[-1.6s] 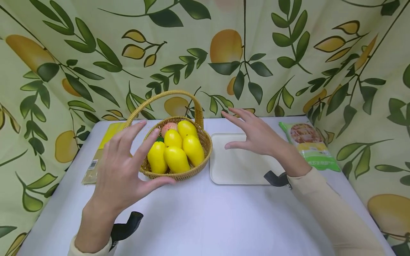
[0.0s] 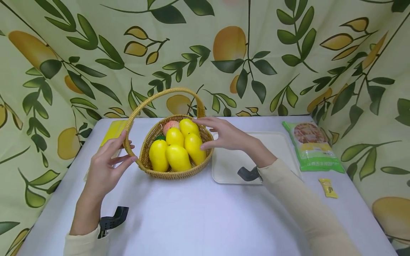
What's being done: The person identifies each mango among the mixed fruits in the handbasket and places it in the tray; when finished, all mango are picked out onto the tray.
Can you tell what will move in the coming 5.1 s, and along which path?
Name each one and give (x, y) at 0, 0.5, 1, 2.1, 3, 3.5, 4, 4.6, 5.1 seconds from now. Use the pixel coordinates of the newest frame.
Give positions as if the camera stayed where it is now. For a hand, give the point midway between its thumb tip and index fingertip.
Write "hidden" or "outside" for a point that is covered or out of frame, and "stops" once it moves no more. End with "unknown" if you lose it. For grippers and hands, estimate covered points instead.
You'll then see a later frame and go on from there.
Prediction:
yellow mango: (195, 148) (195, 148) (194, 148) (195, 149) (216, 130) (230, 131) (229, 144) (227, 146) (226, 145)
right hand: (197, 135) (190, 138) (190, 142) (191, 147) (216, 124) (230, 123) (228, 135) (225, 137) (224, 137)

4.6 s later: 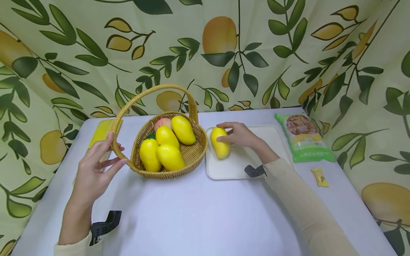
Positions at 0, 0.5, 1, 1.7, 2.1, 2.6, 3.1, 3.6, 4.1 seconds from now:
right hand: (219, 133) (217, 133) (217, 133) (219, 130) (217, 120) (205, 125) (189, 131) (174, 144) (168, 154)

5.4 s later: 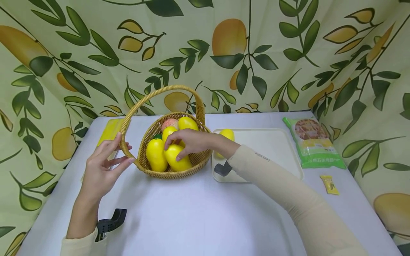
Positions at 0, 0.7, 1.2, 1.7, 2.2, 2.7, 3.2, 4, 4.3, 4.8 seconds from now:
yellow mango: (178, 158) (180, 153) (186, 144) (208, 134) (228, 131) (239, 133) (246, 137) (247, 143) stops
right hand: (172, 156) (175, 148) (181, 136) (206, 121) (229, 117) (241, 120) (248, 124) (248, 131) stops

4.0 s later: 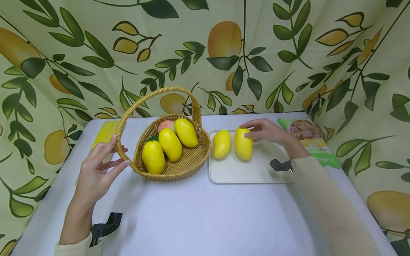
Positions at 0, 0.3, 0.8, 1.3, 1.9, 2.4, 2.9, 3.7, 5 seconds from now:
right hand: (245, 132) (244, 133) (244, 135) (243, 134) (244, 133) (246, 132) (247, 126) (232, 121) (188, 132)

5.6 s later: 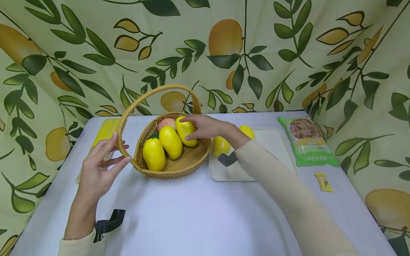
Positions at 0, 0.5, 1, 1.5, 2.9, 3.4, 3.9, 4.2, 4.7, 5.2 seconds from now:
yellow mango: (186, 132) (187, 133) (188, 139) (191, 142) (191, 143) (187, 134) (197, 126) (216, 118) (250, 116) (266, 125)
right hand: (183, 130) (179, 126) (181, 135) (182, 138) (182, 142) (178, 132) (191, 124) (213, 116) (250, 113) (267, 122)

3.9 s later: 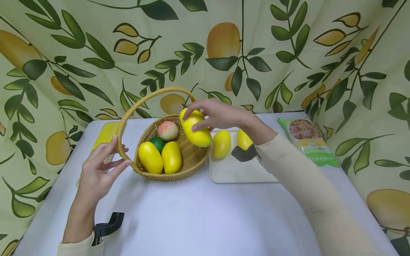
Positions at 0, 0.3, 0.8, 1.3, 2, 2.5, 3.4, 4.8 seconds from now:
yellow mango: (195, 128) (215, 120) (249, 117) (265, 126) (268, 140) stops
right hand: (190, 126) (212, 117) (248, 114) (266, 123) (268, 137) (267, 138) (267, 136) (259, 119)

